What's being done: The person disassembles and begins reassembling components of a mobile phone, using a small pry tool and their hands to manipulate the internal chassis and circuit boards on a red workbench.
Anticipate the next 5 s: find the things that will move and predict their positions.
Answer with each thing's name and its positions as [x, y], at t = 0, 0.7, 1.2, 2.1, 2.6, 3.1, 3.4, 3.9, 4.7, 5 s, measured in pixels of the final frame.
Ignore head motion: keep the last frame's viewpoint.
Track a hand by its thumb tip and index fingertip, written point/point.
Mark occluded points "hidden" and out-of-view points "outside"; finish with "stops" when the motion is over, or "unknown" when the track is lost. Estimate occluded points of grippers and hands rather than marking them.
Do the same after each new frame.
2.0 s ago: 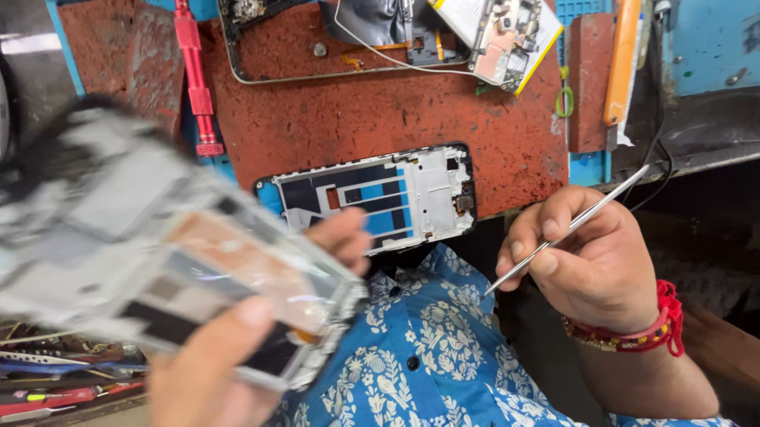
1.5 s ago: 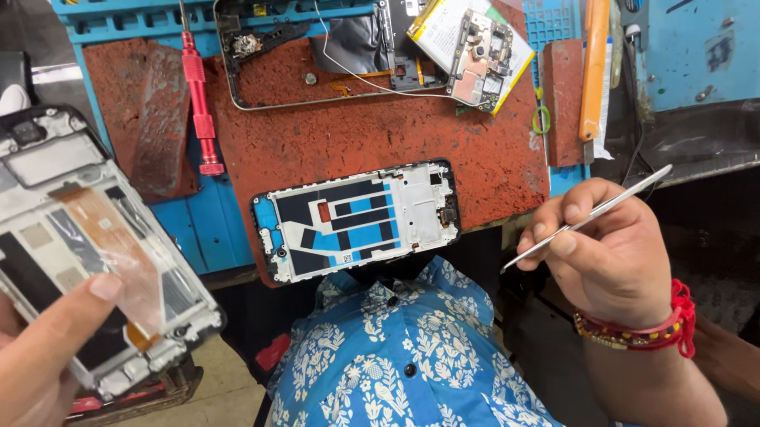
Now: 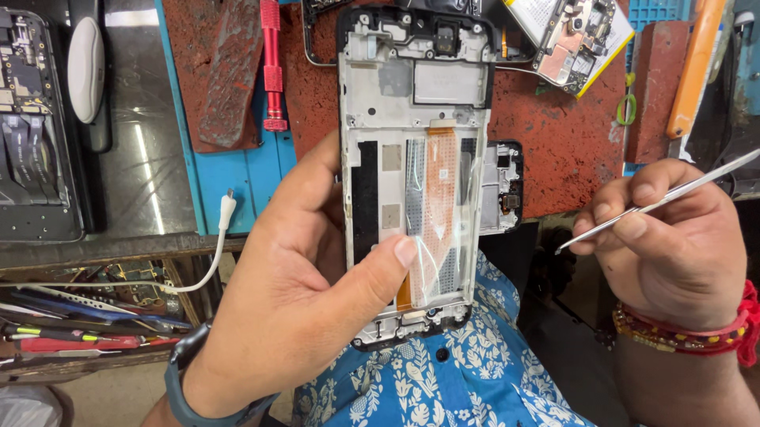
silver phone frame with orange ribbon cable: [413, 178] [365, 167] [293, 144] [330, 98] [376, 119] [383, 119] [307, 153] [327, 253] [424, 249] [427, 251]
metal tweezers: [665, 199] [665, 199] [675, 182] [662, 187] [651, 186] [653, 184] [656, 178] [660, 172] stops
left hand: [405, 252]/[386, 130] [367, 232]/[348, 113] [301, 190]/[239, 56] [305, 150]/[240, 38] [354, 188]/[289, 71] [369, 192]/[299, 82] [355, 219]/[332, 162] [378, 286]/[364, 222] [427, 302]/[405, 227] [428, 302]/[409, 233]
right hand: [631, 220]/[645, 210] [632, 217]/[650, 213] [656, 202]/[669, 196] [648, 194]/[663, 196] [646, 187]/[657, 190] [647, 189]/[659, 189] [643, 190]/[658, 189] [635, 187]/[649, 184] stops

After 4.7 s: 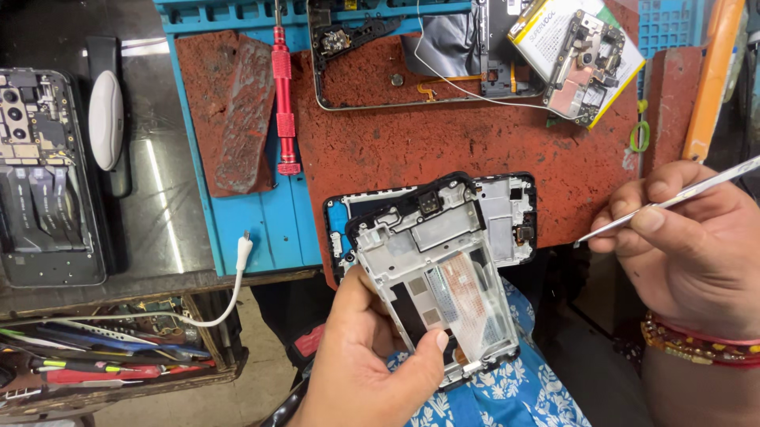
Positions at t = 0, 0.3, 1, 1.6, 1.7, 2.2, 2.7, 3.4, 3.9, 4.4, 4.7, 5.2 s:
silver phone frame with orange ribbon cable: [433, 282] [436, 284] [437, 285] [391, 276] [347, 266] [232, 326] [316, 342] [325, 353] [338, 353] [365, 345] [242, 258] [219, 177]
metal tweezers: [677, 199] [675, 198] [670, 199] [676, 195] [674, 196] [663, 195] [657, 194] [595, 264] [580, 291] [506, 329] [485, 340] [480, 335]
phone frame with blue and black stickers: [427, 190] [427, 190] [427, 190] [427, 190] [427, 190] [427, 190] [427, 190] [427, 190] [427, 190] [466, 209] [471, 208] [482, 202]
left hand: [438, 338]/[414, 260] [439, 338]/[418, 265] [439, 337]/[417, 275] [396, 333]/[364, 275] [360, 329]/[320, 269] [254, 372]/[206, 270] [327, 369]/[274, 284] [340, 378]/[289, 294] [355, 377]/[309, 295] [362, 382]/[334, 302] [259, 316]/[212, 273] [251, 245]/[123, 172]
right hand: [648, 215]/[661, 212] [647, 212]/[660, 211] [642, 212]/[656, 210] [643, 213]/[654, 209] [643, 209]/[655, 207] [654, 202]/[670, 200] [659, 202]/[679, 206] [580, 276]/[591, 278] [554, 291]/[571, 294] [469, 307]/[501, 306] [450, 317]/[482, 320] [442, 308]/[472, 313]

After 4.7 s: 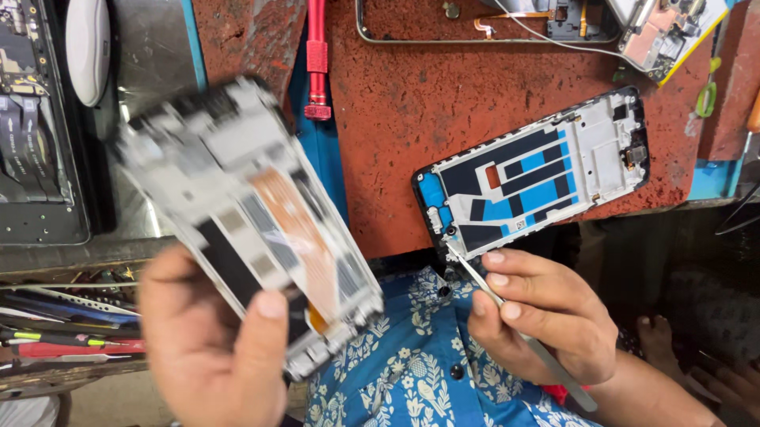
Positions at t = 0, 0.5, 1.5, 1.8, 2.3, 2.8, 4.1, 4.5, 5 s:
silver phone frame with orange ribbon cable: [252, 225] [231, 124] [222, 101] [224, 96] [233, 92] stops
metal tweezers: [518, 324] [512, 318] [495, 318] [494, 318] [491, 314] [492, 316] [506, 315] [503, 317] [517, 325]
left hand: [271, 292]/[215, 241] [268, 209]/[109, 110] [317, 202]/[183, 65] [325, 189]/[217, 64] [330, 199]/[248, 87] [410, 279]/[420, 248] [398, 266]/[419, 220] [402, 263]/[420, 219] [416, 257]/[423, 225]
right hand: [476, 299]/[517, 303] [467, 289]/[506, 295] [456, 290]/[483, 298] [454, 291]/[483, 298] [451, 289]/[478, 298] [452, 286]/[483, 294] [461, 291]/[495, 292] [459, 291]/[490, 293] [469, 300]/[504, 297]

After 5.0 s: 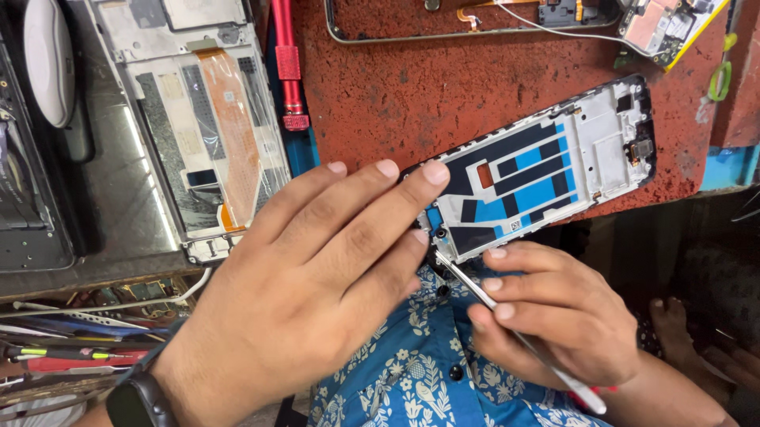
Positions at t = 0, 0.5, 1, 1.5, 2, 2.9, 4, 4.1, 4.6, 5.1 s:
metal tweezers: [518, 331] [558, 371] [572, 333] [527, 315] [551, 362] [523, 307] [508, 297] [511, 297] [508, 296] [500, 295]
left hand: [406, 268]/[412, 235] [424, 357]/[442, 354] [374, 309]/[399, 280] [386, 265]/[412, 199] [428, 330]/[421, 231] [404, 260]/[401, 190] [404, 259]/[398, 190] [402, 257]/[399, 188] [399, 257]/[402, 189] [391, 294]/[406, 245]
right hand: [468, 305]/[503, 303] [525, 395]/[532, 348] [508, 309]/[545, 284] [470, 287]/[514, 268] [487, 356]/[537, 324] [462, 283]/[497, 270] [451, 288]/[481, 277] [455, 289]/[485, 278] [454, 287]/[480, 277] [457, 292]/[472, 276]

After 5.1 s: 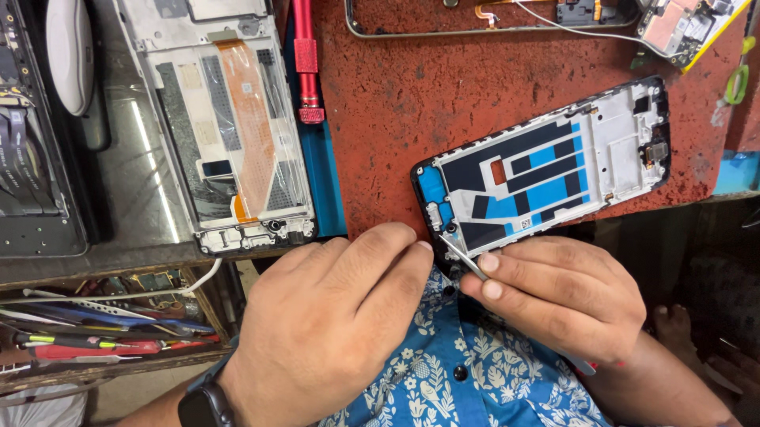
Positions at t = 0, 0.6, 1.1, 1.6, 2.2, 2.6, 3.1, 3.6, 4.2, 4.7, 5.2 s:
metal tweezers: [513, 300] [513, 301] [506, 305] [507, 302] [528, 305] [595, 283] [577, 290] [523, 274] [526, 271] stops
left hand: [403, 295]/[420, 246] [402, 296]/[419, 247] [407, 293]/[421, 245] [407, 297]/[426, 245] [408, 295]/[427, 238] [442, 280]/[418, 202] [441, 263]/[406, 180] [425, 267]/[410, 236] [420, 270]/[410, 229] stops
right hand: [469, 295]/[485, 279] [468, 294]/[482, 281] [468, 299]/[475, 283] [458, 293]/[479, 279] [469, 288]/[504, 282] [545, 299]/[567, 250] [535, 278]/[563, 266] [497, 254]/[506, 256] [493, 258]/[508, 253] stops

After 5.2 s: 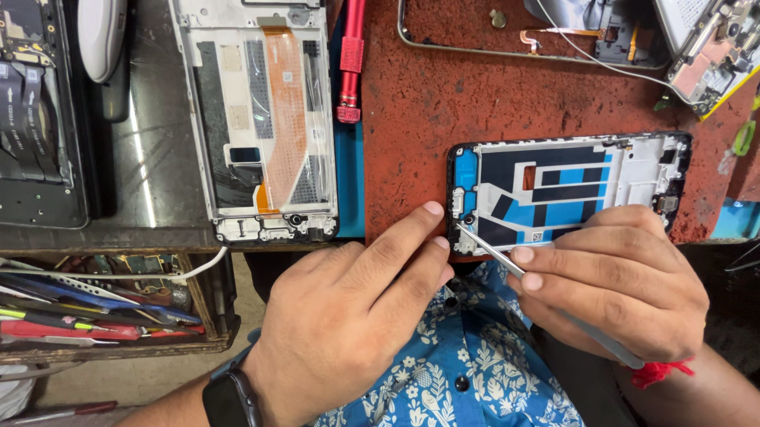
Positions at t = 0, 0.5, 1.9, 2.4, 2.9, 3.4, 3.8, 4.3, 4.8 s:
metal tweezers: [547, 294] [547, 293] [535, 297] [534, 297] [536, 299] [543, 304] [564, 313] [565, 308] [560, 308]
left hand: [444, 287]/[438, 242] [445, 285]/[439, 241] [445, 285]/[441, 244] [450, 286]/[444, 239] [428, 298]/[426, 256] [413, 279]/[422, 247] [421, 274]/[432, 245] [400, 278]/[420, 237] [404, 273]/[406, 243]
right hand: [507, 283]/[530, 274] [509, 281]/[529, 273] [503, 284]/[517, 280] [503, 289]/[515, 278] [510, 291]/[517, 278] [516, 293]/[518, 284] [520, 294]/[544, 289] [515, 291]/[541, 276] [512, 295]/[539, 278]

